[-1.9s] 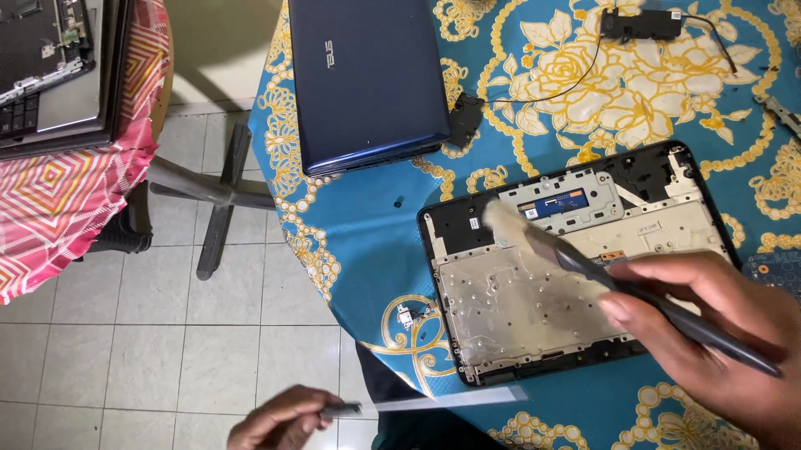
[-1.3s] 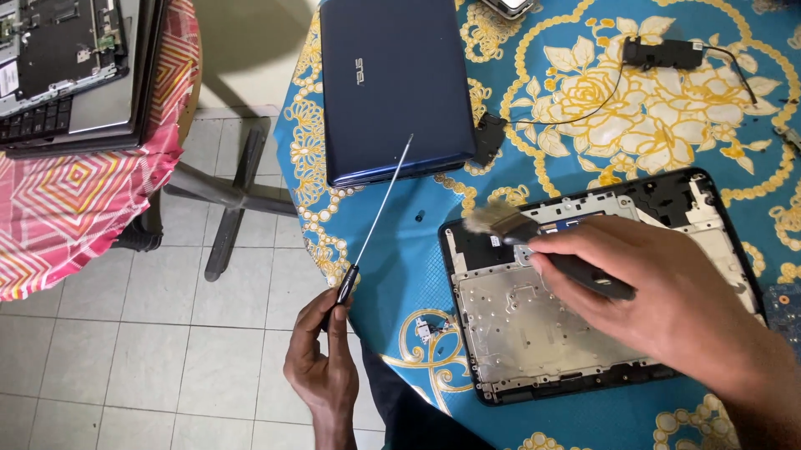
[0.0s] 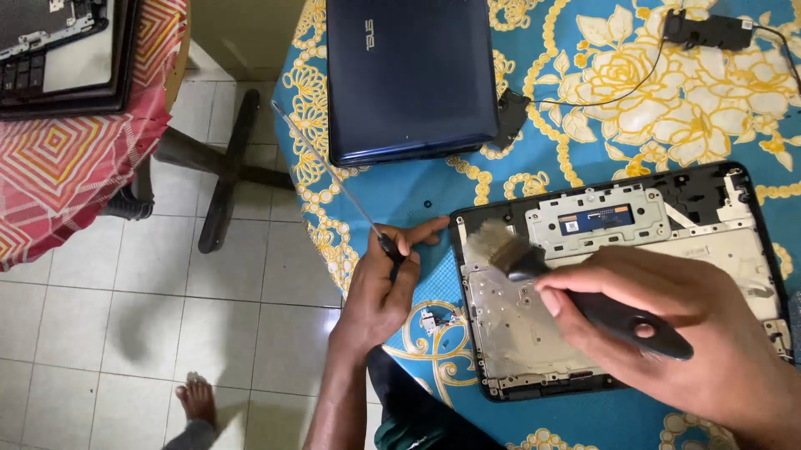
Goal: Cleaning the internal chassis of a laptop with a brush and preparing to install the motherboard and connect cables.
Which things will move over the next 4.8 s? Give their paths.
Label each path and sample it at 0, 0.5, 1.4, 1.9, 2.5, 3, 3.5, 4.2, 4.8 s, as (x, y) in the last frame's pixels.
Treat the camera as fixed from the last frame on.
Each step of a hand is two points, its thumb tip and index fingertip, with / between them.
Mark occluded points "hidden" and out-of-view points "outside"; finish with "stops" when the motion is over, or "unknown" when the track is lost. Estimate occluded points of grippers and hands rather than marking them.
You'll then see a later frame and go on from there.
black-handled paintbrush: (563, 289) (549, 330) outside (653, 430) outside (693, 448) (639, 440) outside outside
long screwdriver with black and blue handle: (347, 194) (355, 192) (352, 189) (347, 191) (346, 191) (348, 190) (347, 193) (343, 206) (346, 211)
left hand: (410, 256)/(404, 258) (423, 256)/(411, 263) (428, 258)/(409, 267) (432, 258)/(418, 265) (431, 258)/(419, 265) (429, 259)/(418, 263) (427, 261)/(412, 270) (424, 260)/(406, 268) (423, 253)/(403, 265)
right hand: (550, 310)/(542, 291) (547, 353)/(528, 333) outside (656, 446)/outside outside outside outside outside outside

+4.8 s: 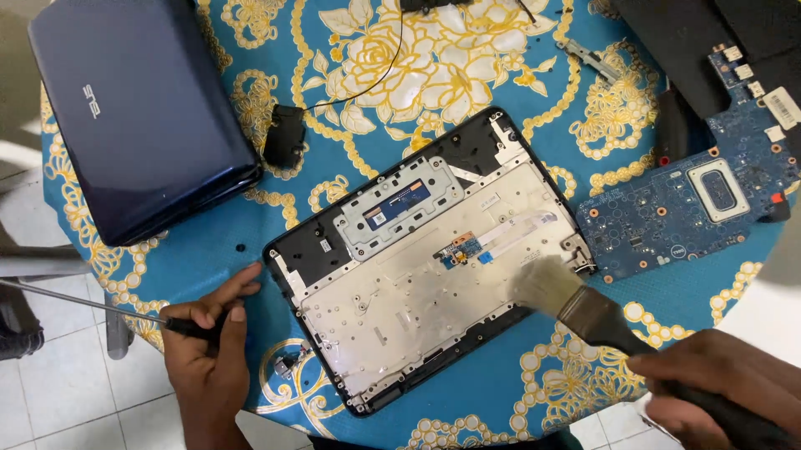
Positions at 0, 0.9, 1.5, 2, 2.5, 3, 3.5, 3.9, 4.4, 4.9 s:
black-handled paintbrush: (638, 349) (591, 436) (570, 355) (544, 373) (549, 369) (656, 376) (605, 347) (561, 370) (679, 359) (728, 243)
long screwdriver with black and blue handle: (100, 306) (109, 315) (105, 313) (104, 311) (99, 316) (100, 318) (103, 316) (108, 314) (390, 141) (509, 106)
small circuit board with white ribbon cable: (462, 251) (462, 251) (462, 251) (462, 251) (462, 251) (462, 251) (462, 251) (462, 251) (462, 251) (475, 226)
left hand: (234, 305)/(206, 330) (233, 315)/(207, 332) (232, 313)/(205, 333) (231, 310)/(204, 332) (228, 315)/(199, 336) (224, 317)/(199, 337) (229, 315)/(202, 337) (231, 314)/(204, 335) (432, 267)/(393, 262) (496, 220)/(475, 210)
right hand: (654, 394)/(628, 360) outside (555, 358)/(529, 294) (533, 380)/(503, 315) (532, 368)/(510, 304) (742, 425)/(672, 370) (655, 361)/(611, 366) (599, 392)/(575, 401) outside/(793, 342) (753, 267)/(745, 253)

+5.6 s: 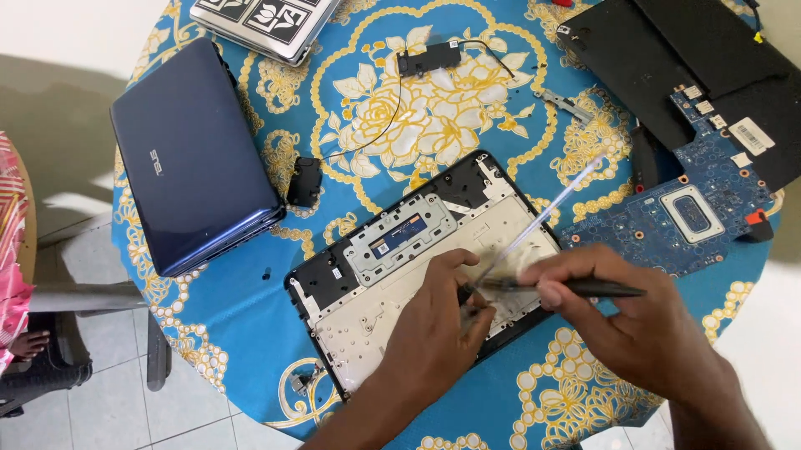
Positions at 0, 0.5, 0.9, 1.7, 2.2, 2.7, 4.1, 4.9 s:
black-handled paintbrush: (551, 286) (575, 252) (643, 317) (565, 407) (585, 364) (550, 383) (249, 329) (241, 307)
long screwdriver with black and blue handle: (519, 238) (508, 245) (473, 212) (219, 306) (102, 411) (91, 378) (117, 351) (109, 347)
small circuit board with white ribbon cable: (473, 302) (467, 294) stops
left hand: (487, 313)/(472, 265) (485, 314)/(466, 286) (465, 290)/(447, 253) (349, 346)/(303, 352) (196, 367)/(177, 400) (212, 354)/(199, 382) (202, 355)/(193, 378) (201, 354)/(192, 379)
right hand: (551, 292)/(535, 278) (570, 250)/(555, 243) (683, 298)/(654, 298) outside (590, 408)/(602, 415) (612, 387)/(570, 375) (252, 350)/(246, 340) (243, 324)/(252, 324)

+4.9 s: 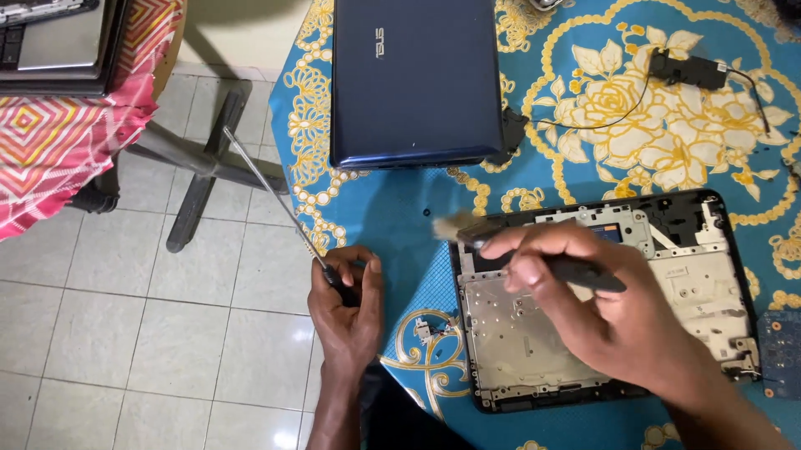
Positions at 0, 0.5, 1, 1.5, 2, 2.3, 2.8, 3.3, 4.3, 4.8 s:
black-handled paintbrush: (516, 250) (492, 264) (537, 256) (492, 274) (513, 276) (494, 297) (557, 240) (653, 226) (746, 208) outside
right hand: (525, 270)/(508, 271) (497, 278)/(483, 272) (531, 266)/(519, 265) (493, 298)/(469, 276) (539, 280)/(514, 284) (515, 287)/(486, 289) (561, 234)/(542, 239) (668, 214)/(634, 212) (767, 203)/(730, 198) outside

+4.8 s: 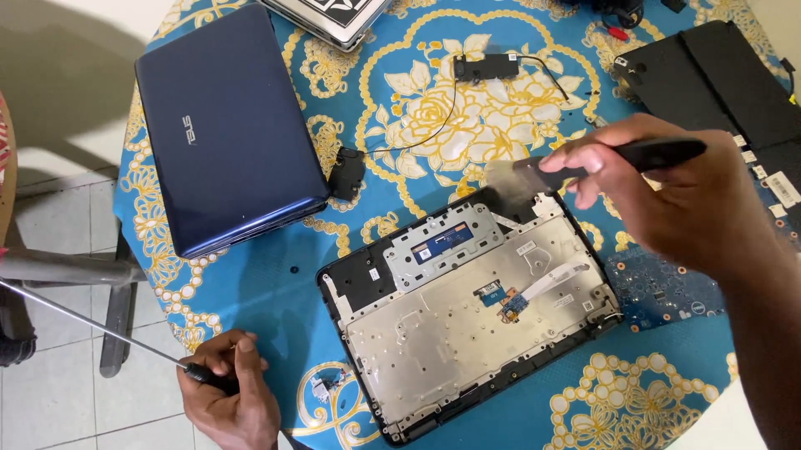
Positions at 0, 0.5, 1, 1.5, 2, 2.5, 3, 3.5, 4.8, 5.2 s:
black-handled paintbrush: (582, 169) (559, 187) (540, 207) (601, 162) (546, 196) (539, 189) (405, 288) (344, 300) (474, 369) (489, 438)
right hand: (579, 155)/(558, 169) (565, 179)/(545, 170) (544, 205)/(524, 202) (592, 168)/(574, 173) (564, 183)/(543, 174) (521, 207)/(502, 202) (413, 288)/(389, 279) (347, 323)/(330, 314) (479, 396)/(462, 397) (488, 441)/(464, 441)

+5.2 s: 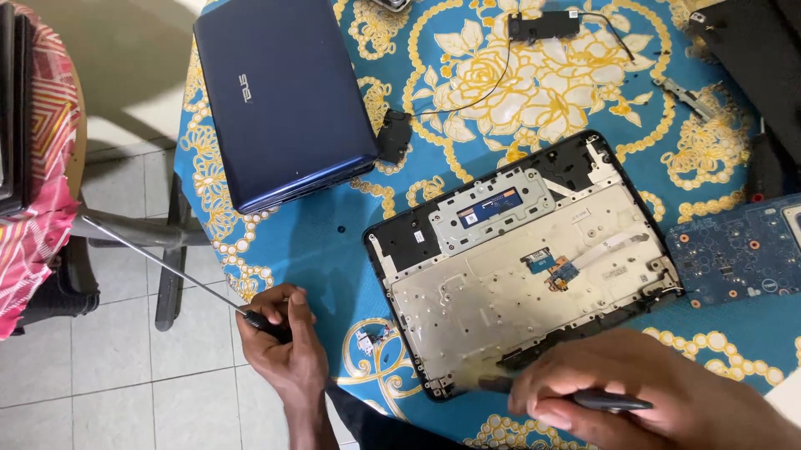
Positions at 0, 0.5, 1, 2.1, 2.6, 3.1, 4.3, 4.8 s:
black-handled paintbrush: (544, 390) (473, 337) (511, 357) (651, 416) (662, 362) (591, 437) hidden (597, 382)
long screwdriver with black and blue handle: (188, 278) (191, 279) (185, 280) (202, 288) (189, 281) (202, 299) (652, 370) (584, 355)
left hand: (292, 297)/(279, 323) (293, 297)/(280, 322) (294, 293)/(283, 317) (288, 289)/(280, 314) (293, 292)/(283, 317) (278, 288)/(262, 313) (605, 413)/(613, 374) (360, 375)/(347, 350)
right hand: (545, 391)/(518, 392) (472, 364)/(450, 353) (518, 348)/(506, 368) (710, 411)/(687, 425) (680, 399)/(659, 420) outside/(649, 436) unknown

